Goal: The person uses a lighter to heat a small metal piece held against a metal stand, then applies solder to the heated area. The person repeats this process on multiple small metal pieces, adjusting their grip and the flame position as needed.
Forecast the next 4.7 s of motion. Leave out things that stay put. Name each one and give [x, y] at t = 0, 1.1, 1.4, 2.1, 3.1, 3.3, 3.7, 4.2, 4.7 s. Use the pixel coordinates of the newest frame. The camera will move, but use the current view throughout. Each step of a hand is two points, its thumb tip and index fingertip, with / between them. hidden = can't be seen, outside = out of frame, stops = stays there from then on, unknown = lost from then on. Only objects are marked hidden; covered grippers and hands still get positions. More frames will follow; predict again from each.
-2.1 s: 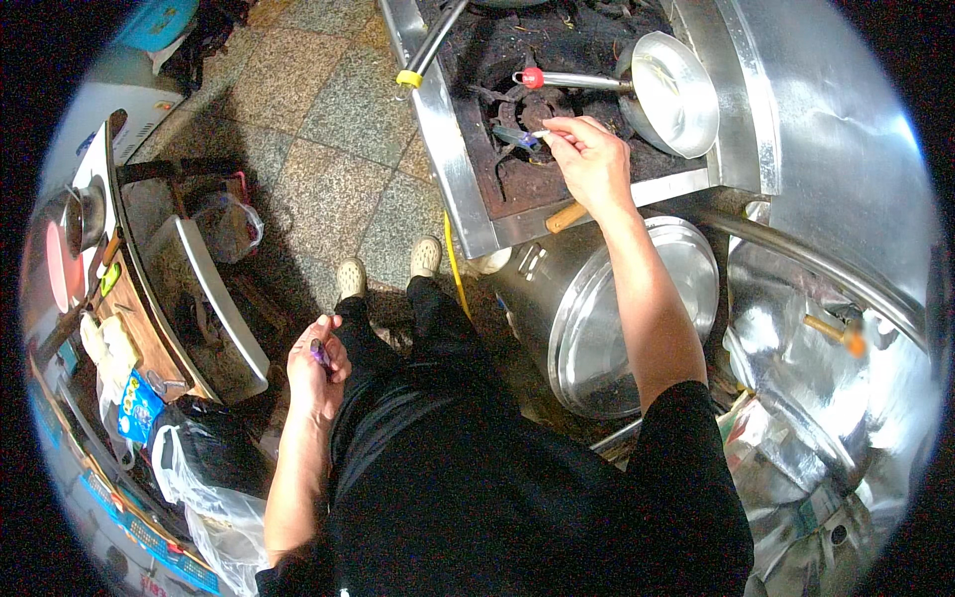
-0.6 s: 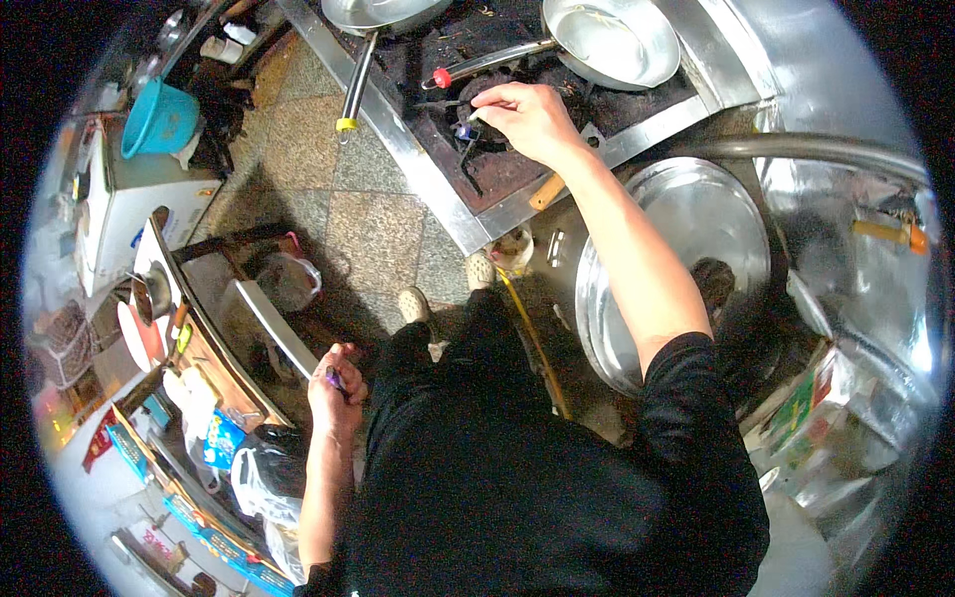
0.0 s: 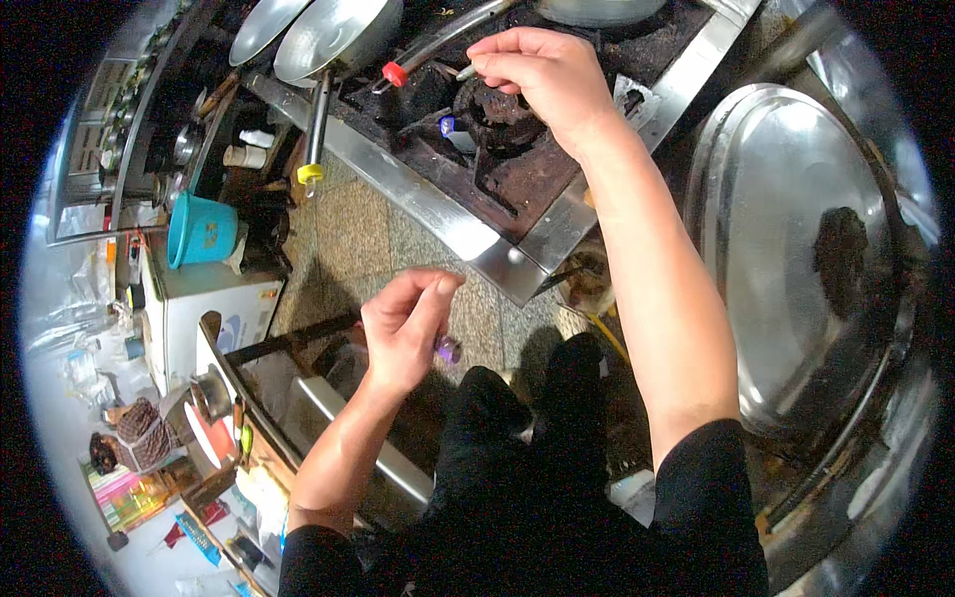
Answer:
purple lighter: [448, 349] [489, 294] stops
short pale solder or glue stick: [466, 72] [457, 82] stops
left hand: [445, 288]/[455, 286] [496, 234]/[507, 235] stops
right hand: [482, 64]/[472, 59] [463, 66]/[450, 61] [453, 73]/[442, 69] stops

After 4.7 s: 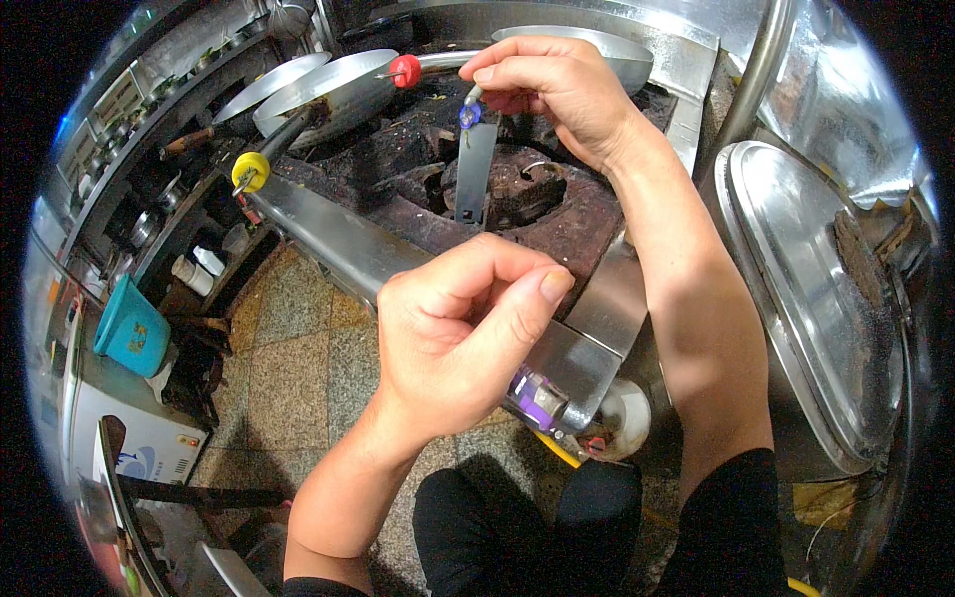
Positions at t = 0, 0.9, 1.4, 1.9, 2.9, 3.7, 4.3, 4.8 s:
purple lighter: [537, 398] [538, 396] [538, 392] [583, 379] [470, 422] hidden hidden hidden
short pale solder or glue stick: [473, 94] [471, 96] [471, 90] [501, 62] [553, 51] [493, 119] [477, 114] [468, 115]
right hand: [481, 72]/[466, 73] [478, 76]/[463, 75] [480, 69]/[466, 65] [512, 52]/[502, 30] [587, 88]/[576, 47] [505, 138]/[496, 117] [488, 141]/[468, 120] [480, 136]/[466, 121]

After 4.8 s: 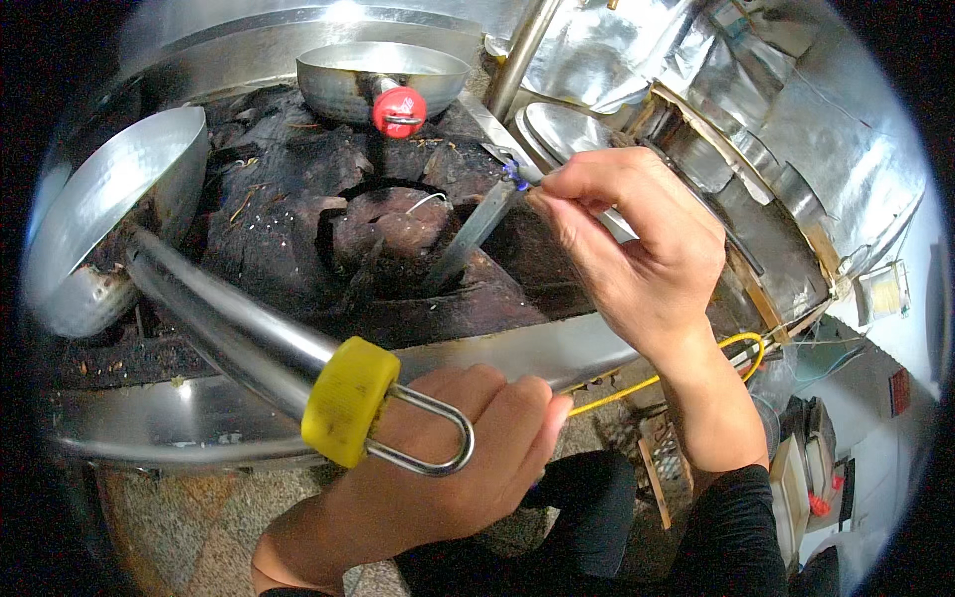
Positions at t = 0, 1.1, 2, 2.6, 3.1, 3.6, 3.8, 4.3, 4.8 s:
purple lighter: hidden [499, 442] [416, 335] [415, 329] [422, 347] [437, 379] [424, 378] [434, 370] [433, 372]
square metal tube with blue plastic tip: [475, 231] [475, 231] [470, 266] [454, 225] [459, 223] [461, 249] [447, 249] [452, 244] [456, 243]
short pale solder or glue stick: [531, 176] [667, 246] [603, 246] [595, 229] [599, 163] [602, 175] [597, 171] [597, 194] [595, 207]
left hand: [546, 409]/[535, 407] [463, 337]/[498, 291] [445, 276]/[458, 245] [454, 257]/[442, 234] [472, 248]/[451, 229] [480, 283]/[451, 259] [457, 289]/[437, 255] [445, 291]/[435, 246] [444, 296]/[434, 253]
right hand: [553, 198]/[565, 188] [678, 275]/[696, 259] [611, 258]/[620, 250] [609, 239]/[610, 225] [618, 176]/[614, 152] [622, 186]/[617, 157] [619, 183]/[614, 154] [625, 204]/[612, 177] [623, 217]/[610, 192]

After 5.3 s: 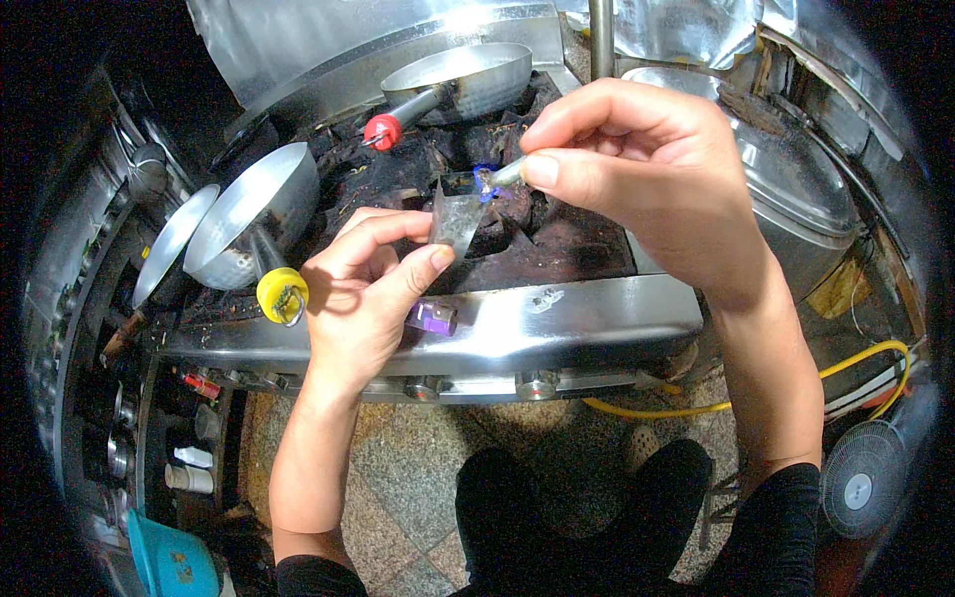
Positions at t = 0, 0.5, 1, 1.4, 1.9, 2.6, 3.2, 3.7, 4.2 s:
short pale solder or glue stick: [509, 173] [505, 176] [490, 165] [486, 147] [470, 153] [479, 139] [483, 166] stops
left hand: [445, 258]/[432, 225] [446, 255]/[432, 223] [441, 249]/[428, 217] [440, 245]/[432, 217] [436, 240]/[430, 217] [437, 240]/[428, 215] [437, 240]/[427, 211] [431, 236]/[423, 215] [431, 234]/[423, 217]
right hand: [542, 173]/[534, 149] [542, 174]/[535, 151] [524, 171]/[518, 146] [515, 145]/[512, 120] [505, 148]/[499, 124] [506, 137]/[505, 118] [510, 164]/[504, 142] stops

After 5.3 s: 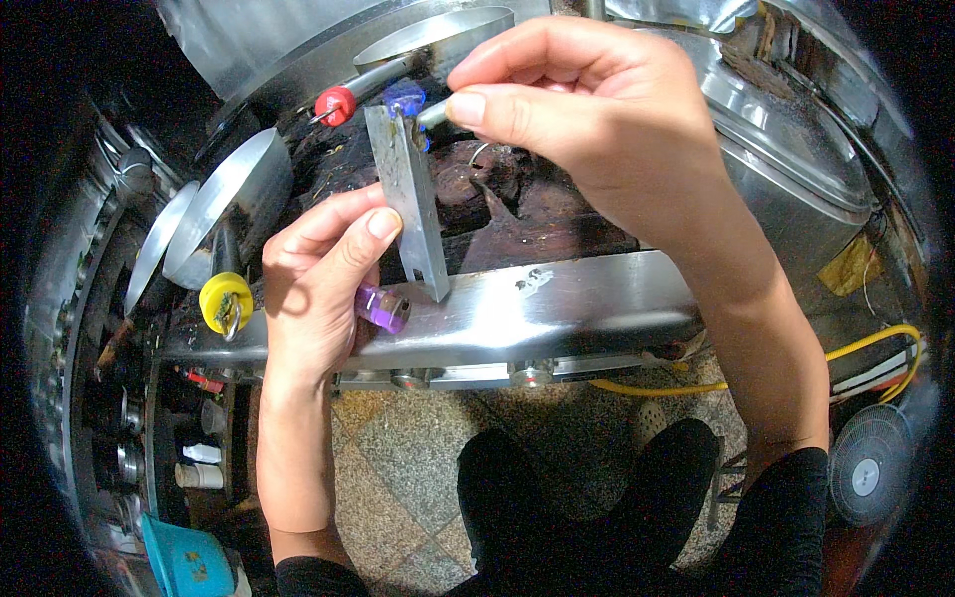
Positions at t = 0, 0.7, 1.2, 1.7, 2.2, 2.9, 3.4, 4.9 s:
purple lighter: [382, 309] [379, 309] [378, 309] [376, 310] [376, 299] [387, 293] [391, 288] [426, 285]
square metal tube with blue plastic tip: [406, 194] [406, 193] [405, 195] [404, 196] [391, 177] [408, 171] [409, 172] [458, 173]
short pale solder or glue stick: [433, 115] [440, 123] [427, 127] [435, 162] [475, 100] [479, 105] [530, 195] [589, 227]
left hand: [393, 216]/[392, 193] [391, 213]/[395, 187] [389, 212]/[393, 191] [386, 212]/[392, 192] [379, 213]/[378, 186] [389, 223]/[375, 188] [389, 220]/[375, 185] [417, 219]/[414, 186]
right hand: [460, 108]/[461, 92] [470, 122]/[470, 106] [457, 119]/[454, 102] [462, 149]/[458, 129] [499, 103]/[496, 81] [501, 107]/[502, 83] [557, 180]/[552, 174] [616, 198]/[620, 180]

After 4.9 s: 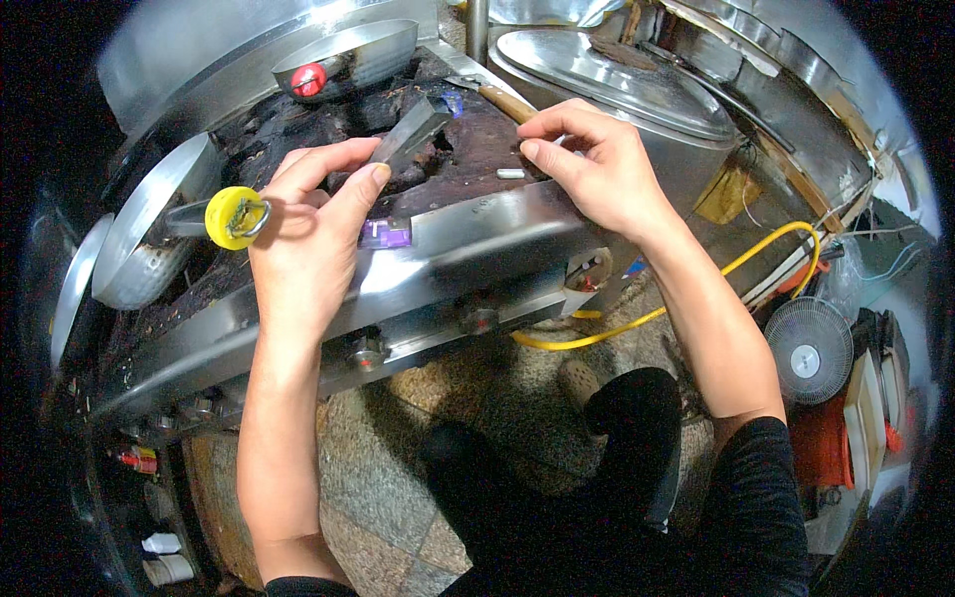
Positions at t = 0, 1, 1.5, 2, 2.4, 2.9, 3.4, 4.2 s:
purple lighter: [386, 234] [356, 237] [362, 246] [349, 248] [329, 252] [342, 252] [368, 244] [383, 240]
square metal tube with blue plastic tip: [412, 133] [376, 138] [377, 153] [352, 164] [325, 162] [331, 165] [365, 152] [387, 162]
left hand: [379, 173]/[371, 149] [355, 178]/[346, 150] [358, 185]/[352, 156] [347, 181]/[334, 162] [327, 173]/[310, 165] [335, 185]/[319, 173] [351, 189]/[339, 157] [360, 190]/[350, 157]
right hand: [530, 146]/[530, 135] [528, 174]/[525, 157] [534, 167]/[520, 136] [549, 128]/[534, 105] [532, 136]/[507, 102] [539, 141]/[520, 106] stops

